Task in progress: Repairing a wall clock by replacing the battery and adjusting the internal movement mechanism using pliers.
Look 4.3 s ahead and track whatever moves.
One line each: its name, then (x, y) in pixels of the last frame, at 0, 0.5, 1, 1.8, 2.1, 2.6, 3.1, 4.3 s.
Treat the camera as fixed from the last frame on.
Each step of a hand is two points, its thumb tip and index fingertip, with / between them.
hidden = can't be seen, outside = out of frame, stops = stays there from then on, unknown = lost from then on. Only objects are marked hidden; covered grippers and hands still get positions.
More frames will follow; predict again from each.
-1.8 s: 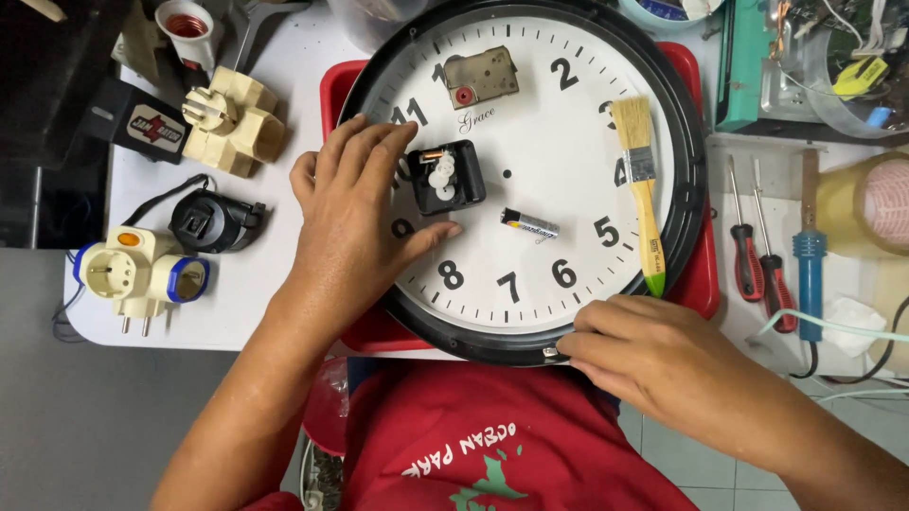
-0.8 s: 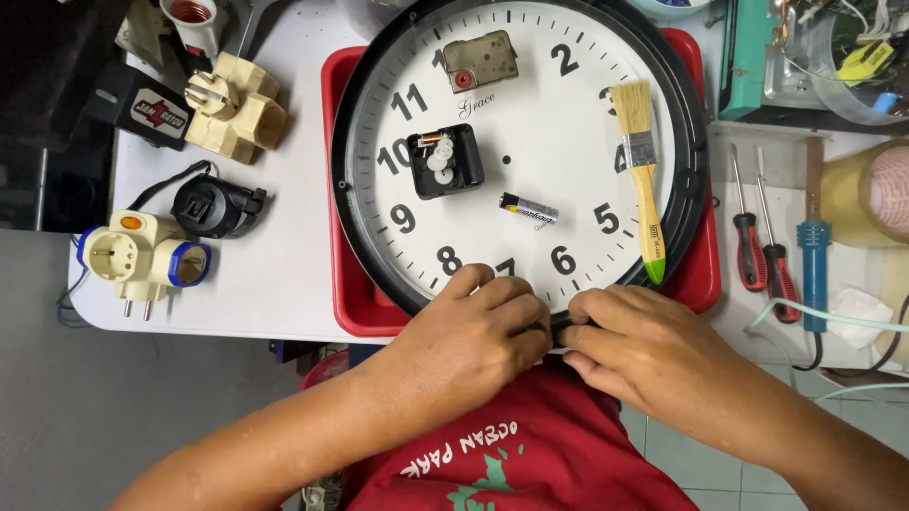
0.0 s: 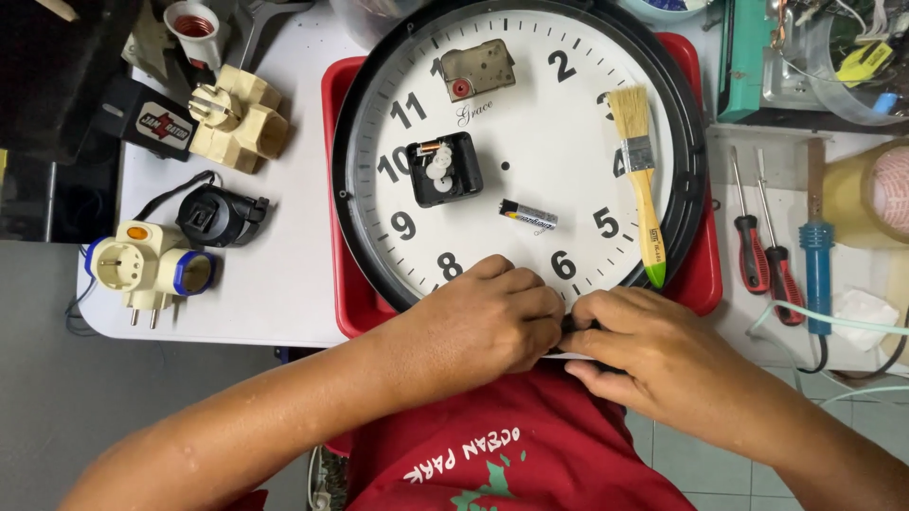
small metal battery contact: hidden (512, 256) (489, 226) (494, 224) (506, 224) (504, 231) (494, 240) (496, 239)
left hand: (549, 339)/(538, 337) (500, 261)/(496, 255) (480, 231)/(466, 207) (479, 237)/(479, 231) (493, 237)/(501, 222) (495, 244)/(487, 223) (483, 247)/(477, 245) (482, 246)/(481, 249)
right hand: (570, 370)/(568, 356) (542, 295)/(549, 247) (507, 235)/(514, 219) (509, 236)/(511, 212) (516, 234)/(511, 221) (511, 232)/(505, 226) (518, 254)/(514, 221) (517, 241)/(506, 238)

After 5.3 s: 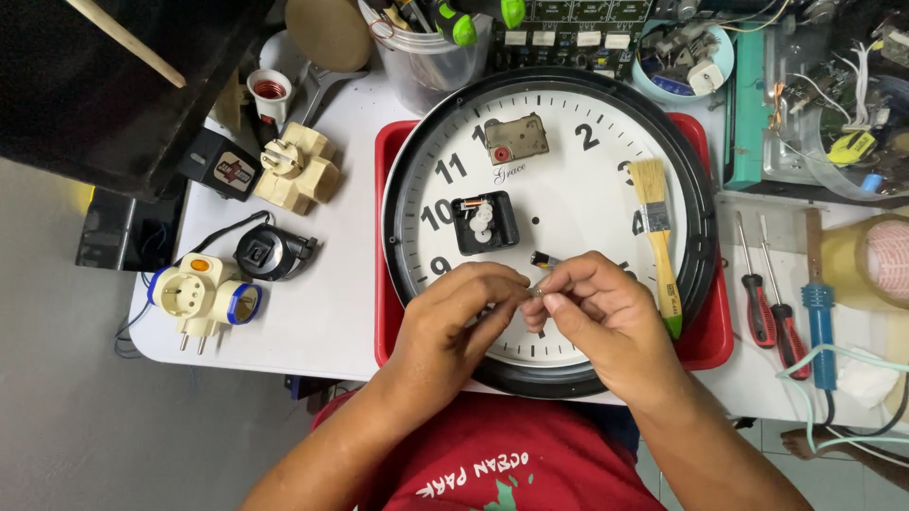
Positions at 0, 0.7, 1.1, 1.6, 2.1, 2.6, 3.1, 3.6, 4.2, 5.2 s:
small metal battery contact: (534, 291) (534, 294) (532, 295) (534, 295) (535, 301) (530, 308) (522, 314) (524, 313) (526, 316) (526, 323)
left hand: (524, 293)/(528, 303) (522, 299)/(528, 304) (526, 303)/(524, 296) (529, 304)/(521, 309) (530, 314)/(524, 313) (525, 309)/(521, 311) (517, 314)/(509, 310) (517, 314)/(506, 313) (520, 315)/(507, 317) (523, 323)/(505, 328)
right hand: (548, 303)/(544, 292) (546, 306)/(541, 286) (544, 304)/(540, 288) (547, 303)/(543, 292) (541, 310)/(543, 299) (536, 313)/(540, 309) (530, 328)/(538, 319) (531, 330)/(540, 315) (530, 327)/(536, 323) (536, 331)/(539, 331)

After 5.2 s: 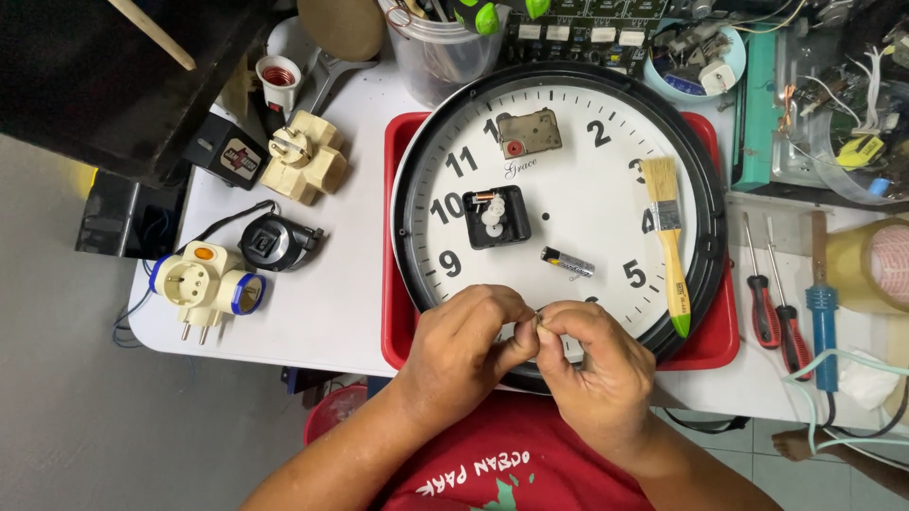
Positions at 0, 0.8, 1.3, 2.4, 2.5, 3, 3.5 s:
left hand: (535, 318)/(518, 323) (535, 324)/(516, 323) (534, 323)/(517, 325) (545, 315)/(530, 318) (545, 315)/(531, 317) (547, 320)/(545, 319) (486, 284)/(484, 286)
right hand: (547, 326)/(551, 326) (544, 329)/(547, 331) (547, 330)/(547, 328) (556, 322)/(561, 323) (557, 323)/(561, 323) (555, 333)/(564, 324) (751, 332)/(764, 309)

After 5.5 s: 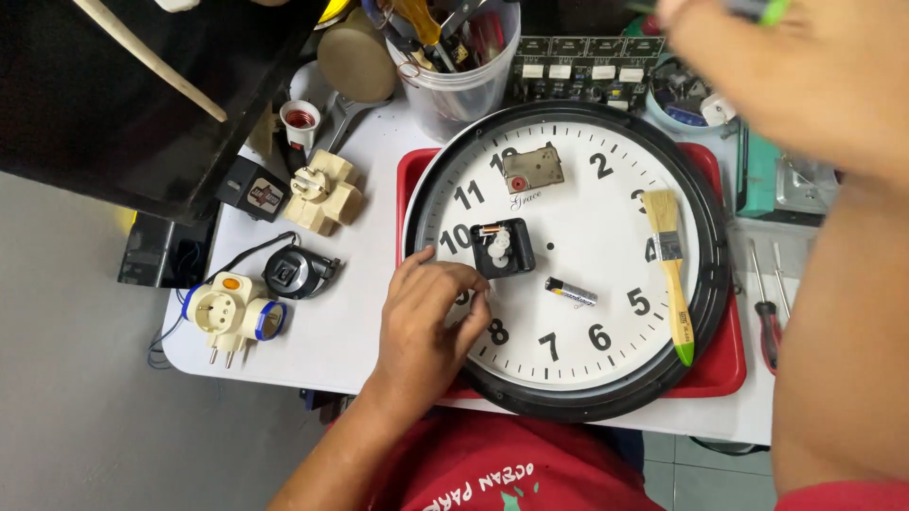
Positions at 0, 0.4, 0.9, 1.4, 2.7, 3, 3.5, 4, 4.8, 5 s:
small metal battery contact: hidden hidden (506, 245) (507, 266) (512, 284) (512, 284) (512, 286) (512, 287) (504, 292) (500, 291)
green and black pliers: hidden (735, 125) (585, 336) (548, 356) (548, 370) (546, 372) stops
left hand: (478, 289)/(479, 292) (489, 252)/(485, 259) (497, 244)/(494, 247) (499, 266)/(497, 263) (502, 281)/(495, 281) (501, 287)/(497, 281) (499, 294)/(500, 285) (498, 297)/(499, 290) (494, 297)/(492, 291) (492, 295)/(488, 288)

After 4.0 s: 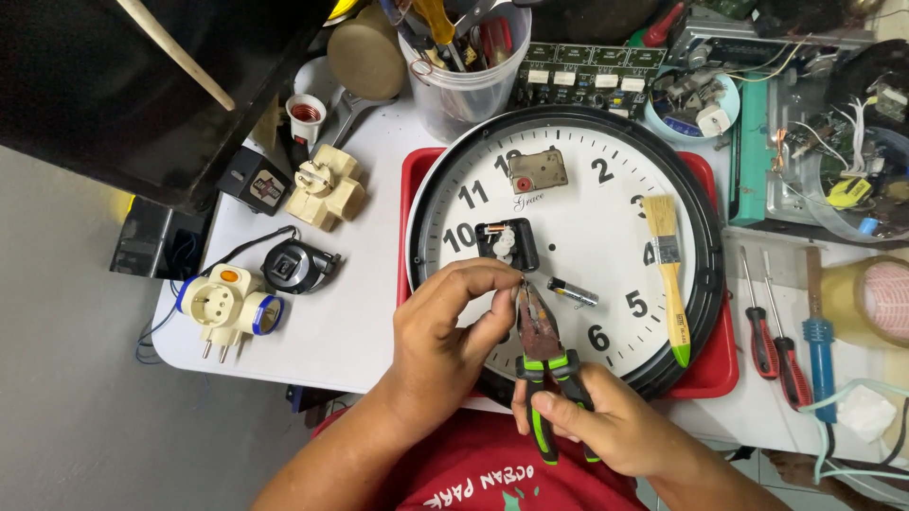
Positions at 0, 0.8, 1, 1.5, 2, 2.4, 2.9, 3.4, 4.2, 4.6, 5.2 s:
small metal battery contact: (523, 280) (515, 285) (511, 284) (508, 280) (509, 281) (507, 284) (504, 286) (512, 281) (516, 287) (518, 292) (520, 295)
left hand: (508, 290)/(510, 283) (504, 290)/(503, 283) (502, 287)/(500, 281) (495, 282)/(496, 276) (499, 286)/(500, 276) (500, 285)/(497, 278) (493, 286)/(492, 282) (496, 299)/(499, 282) (527, 331)/(504, 291) stops

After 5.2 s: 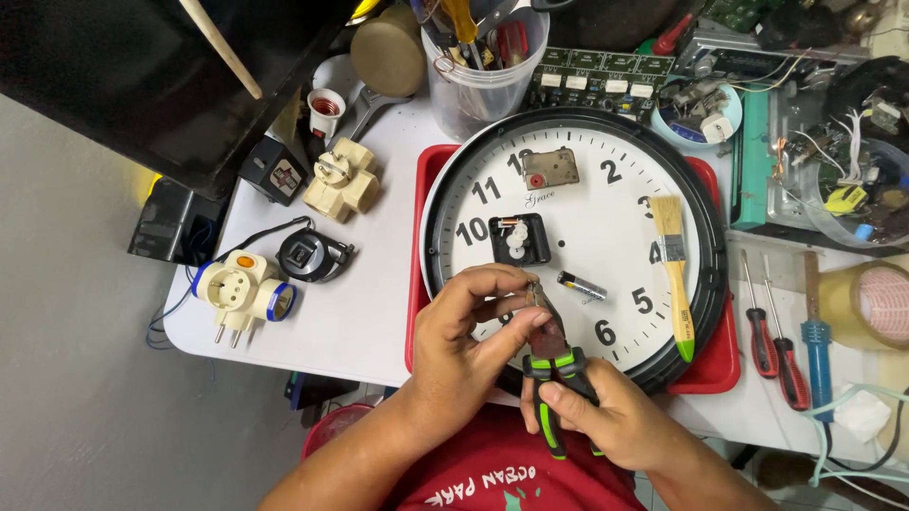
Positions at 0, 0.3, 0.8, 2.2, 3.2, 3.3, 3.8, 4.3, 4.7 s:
small metal battery contact: (534, 287) (533, 287) (533, 287) (539, 280) (546, 269) (545, 268) (540, 267) (542, 268) (537, 262)
left hand: (543, 318)/(520, 284) (542, 319)/(520, 285) (541, 317)/(520, 287) (553, 313)/(533, 272) (535, 277)/(538, 267) (533, 276)/(536, 267) (526, 277)/(528, 268) (528, 278)/(530, 269) (525, 268)/(527, 262)
right hand: (539, 385)/(528, 415) (539, 385)/(527, 414) (538, 384)/(528, 418) (547, 382)/(531, 411) (555, 383)/(535, 404) (554, 383)/(532, 401) (551, 386)/(526, 397) (554, 384)/(534, 405) (552, 387)/(516, 396)

